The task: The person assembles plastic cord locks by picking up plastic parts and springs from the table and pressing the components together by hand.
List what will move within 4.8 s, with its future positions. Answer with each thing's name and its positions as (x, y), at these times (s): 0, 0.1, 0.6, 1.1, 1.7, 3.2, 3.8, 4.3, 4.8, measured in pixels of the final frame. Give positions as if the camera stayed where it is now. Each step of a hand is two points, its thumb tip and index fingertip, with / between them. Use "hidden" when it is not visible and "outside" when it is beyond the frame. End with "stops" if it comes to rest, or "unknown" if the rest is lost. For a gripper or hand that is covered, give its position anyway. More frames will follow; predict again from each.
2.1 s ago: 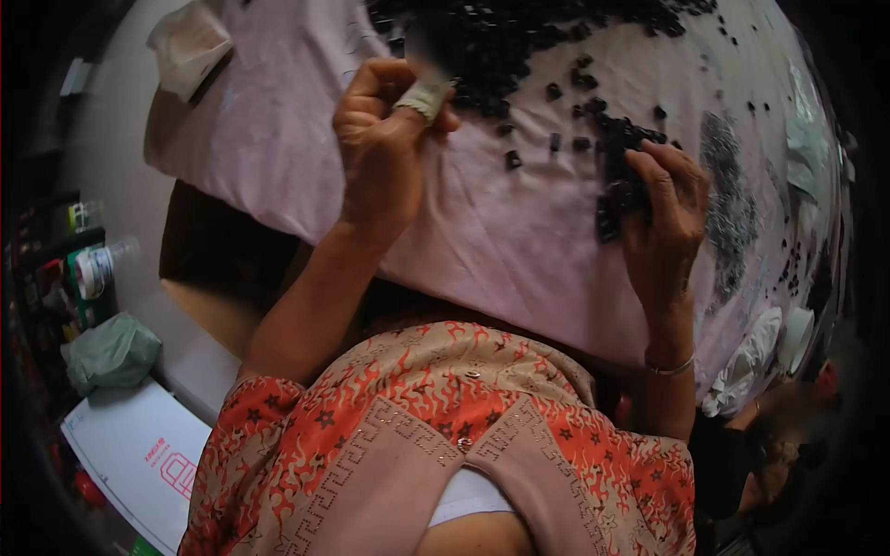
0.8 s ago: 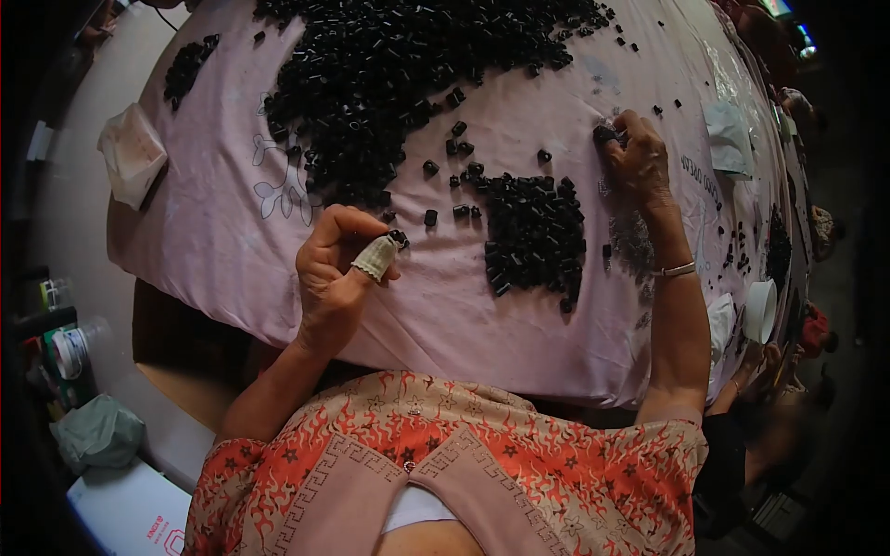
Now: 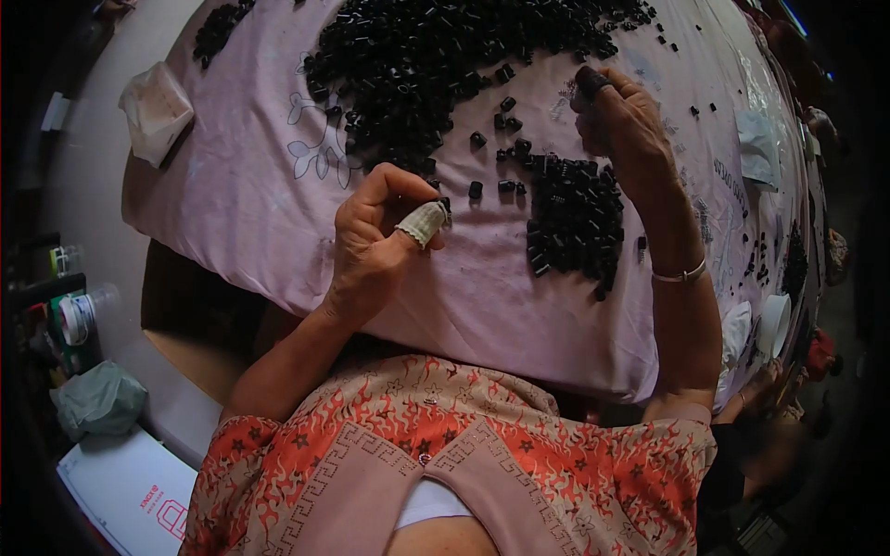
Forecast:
small black plastic cord lock: (444, 207) (444, 204) (444, 202) (445, 203) (442, 207) (465, 237) (470, 270) (481, 317) (478, 357)
bunch of small metal springs: (580, 108) (568, 110) (525, 136) stops
left hand: (431, 214)/(428, 197) (432, 214)/(430, 197) (428, 216)/(428, 197) (431, 214)/(431, 197) (429, 218)/(427, 201) (452, 243)/(454, 226) (461, 267)/(465, 259) (469, 319)/(478, 311) (468, 354)/(476, 344)
right hand: (590, 81)/(575, 92) (591, 71)/(573, 83) (613, 152)/(604, 123) (512, 202)/(497, 176) (599, 99)/(599, 87) (475, 239)/(475, 221) (533, 173)/(522, 136) (556, 199)/(539, 156) (530, 228)/(510, 195)

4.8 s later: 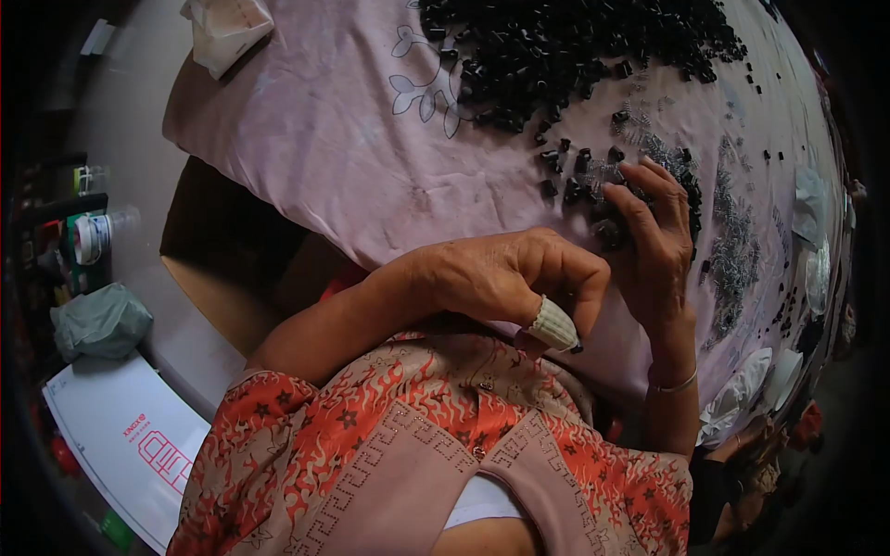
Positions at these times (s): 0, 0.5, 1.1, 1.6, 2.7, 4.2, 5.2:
small black plastic cord lock: (576, 347) (578, 330) (580, 211) (586, 206) (588, 214) stops
left hand: (569, 342)/(575, 333) (576, 329)/(578, 321) (561, 205)/(570, 196) (569, 204)/(571, 193) (573, 205)/(577, 199) (570, 210)/(577, 199) (566, 212)/(574, 204)
right hand: (624, 226)/(617, 189) (624, 159)/(608, 128) (624, 171)/(612, 138) (603, 224)/(610, 204) (634, 227)/(610, 205) (599, 217)/(601, 209) (621, 216)/(622, 205)

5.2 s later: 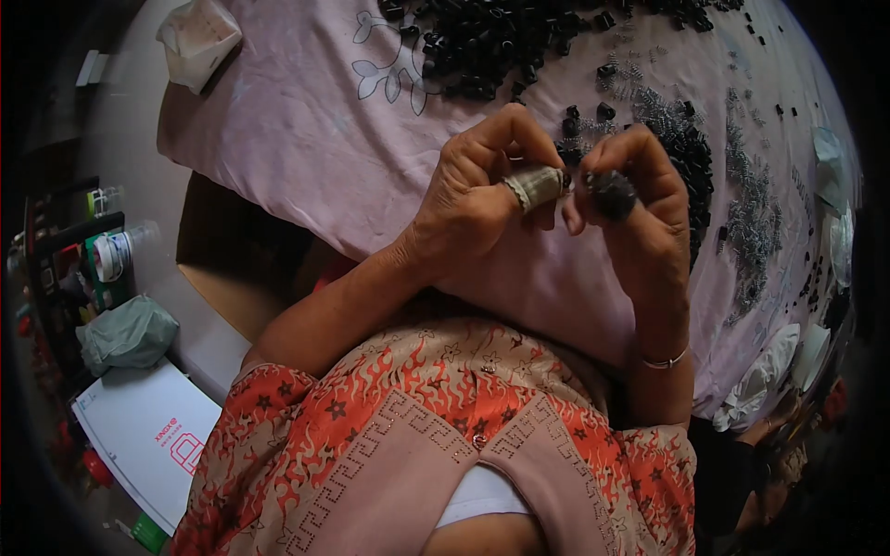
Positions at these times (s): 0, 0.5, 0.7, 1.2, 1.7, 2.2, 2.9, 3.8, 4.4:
small black plastic cord lock: (566, 179) (527, 124) (500, 101) (498, 97) (511, 108) (502, 96) (466, 76) (509, 93) (551, 143)
left hand: (544, 179)/(548, 168) (507, 126)/(512, 114) (483, 105)/(484, 95) (481, 101)/(482, 88) (492, 108)/(496, 97) (487, 100)/(487, 94) (453, 79)/(454, 71) (490, 97)/(491, 88) (531, 146)/(535, 133)
right hand: (605, 177)/(606, 164) (659, 159)/(650, 119) (625, 163)/(609, 125) (599, 162)/(583, 134) (570, 160)/(554, 136) (576, 146)/(558, 109) (556, 149)/(525, 122) (556, 132)/(541, 112) (621, 152)/(598, 132)

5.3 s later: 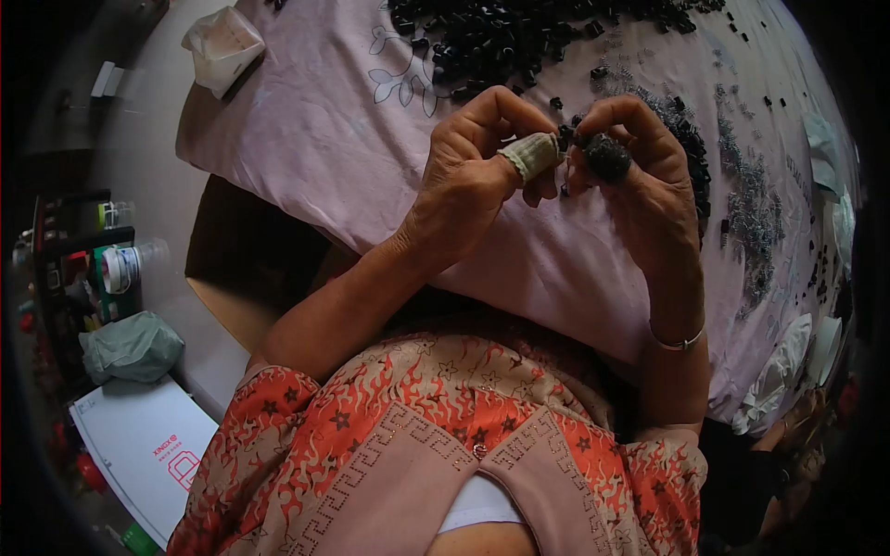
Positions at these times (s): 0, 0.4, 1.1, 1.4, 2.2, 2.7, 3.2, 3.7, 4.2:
small black plastic cord lock: (563, 138) (565, 151) (561, 167) (559, 163) (500, 95) (506, 93) (553, 136) (569, 152) (573, 158)
left hand: (544, 139)/(549, 131) (551, 146)/(553, 136) (535, 169)/(548, 163) (531, 162)/(546, 153) (478, 102)/(479, 89) (482, 94)/(490, 76) (534, 135)/(545, 125) (549, 148)/(558, 142) (552, 158)/(572, 145)
right hand: (604, 140)/(585, 125) (584, 152)/(577, 142) (571, 167)/(571, 160) (576, 167)/(575, 160) (618, 140)/(610, 118) (527, 96)/(522, 81) (644, 142)/(618, 124) (652, 162)/(617, 138) (623, 162)/(595, 150)

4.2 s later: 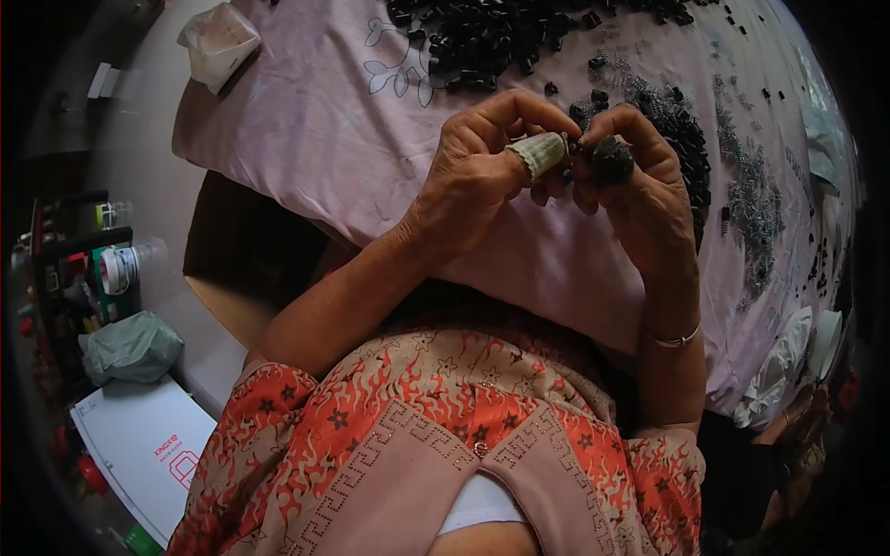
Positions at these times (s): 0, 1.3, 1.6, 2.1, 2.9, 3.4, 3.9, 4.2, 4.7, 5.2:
small black plastic cord lock: (573, 146) (568, 143) (571, 147) (571, 146) (572, 148) (569, 146) (569, 150) (567, 161) (570, 155) (539, 124)
left hand: (552, 146)/(572, 134) (548, 142)/(568, 132) (555, 144)/(572, 133) (549, 141)/(567, 133) (552, 145)/(567, 139) (550, 144)/(566, 137) (552, 145)/(568, 138) (546, 158)/(559, 153) (546, 159)/(563, 149) (510, 122)/(537, 113)
right hand: (624, 150)/(594, 138) (590, 155)/(586, 138) (586, 152)/(581, 134) (607, 139)/(591, 133) (602, 150)/(589, 140) (599, 146)/(594, 141) (587, 146)/(589, 147) (578, 161)/(586, 162) (585, 163)/(586, 148) (608, 156)/(601, 141)

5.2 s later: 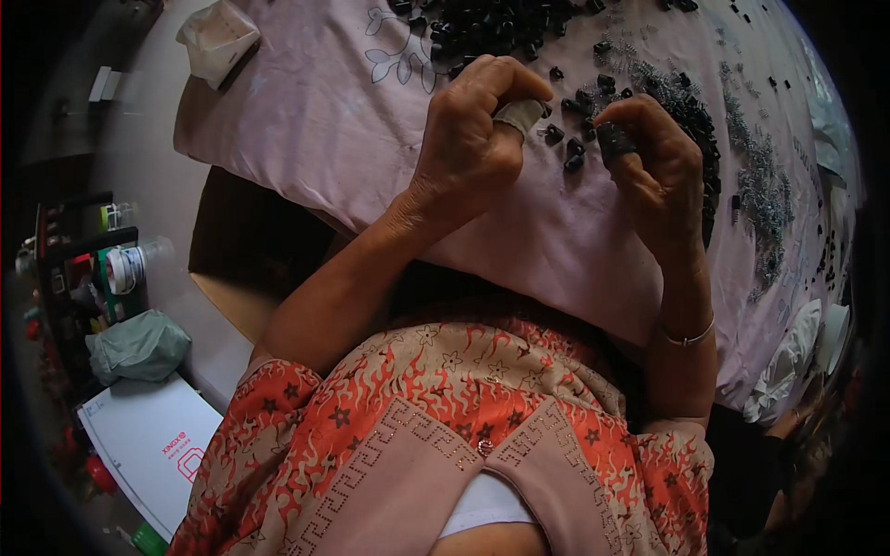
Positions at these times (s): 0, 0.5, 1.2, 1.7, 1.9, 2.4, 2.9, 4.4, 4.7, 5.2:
small black plastic cord lock: (545, 110) (503, 66) (518, 74) (522, 76) (526, 79) (529, 76) (560, 104) (546, 94) (516, 65) (552, 92)
left hand: (515, 108)/(543, 98) (486, 71)/(495, 58) (498, 84)/(517, 66) (508, 79)/(523, 69) (506, 85)/(521, 69) (511, 83)/(526, 68) (535, 108)/(560, 94) (517, 110)/(541, 84) (492, 90)/(506, 48) (522, 103)/(546, 78)
right hand: (616, 142)/(609, 127) (620, 152)/(615, 138) (638, 59)/(624, 45) (656, 70)/(629, 46) (644, 65)/(619, 50) (599, 65)/(594, 50) (608, 110)/(595, 89) (619, 86)/(603, 64) (580, 71)/(569, 56) (621, 102)/(610, 82)

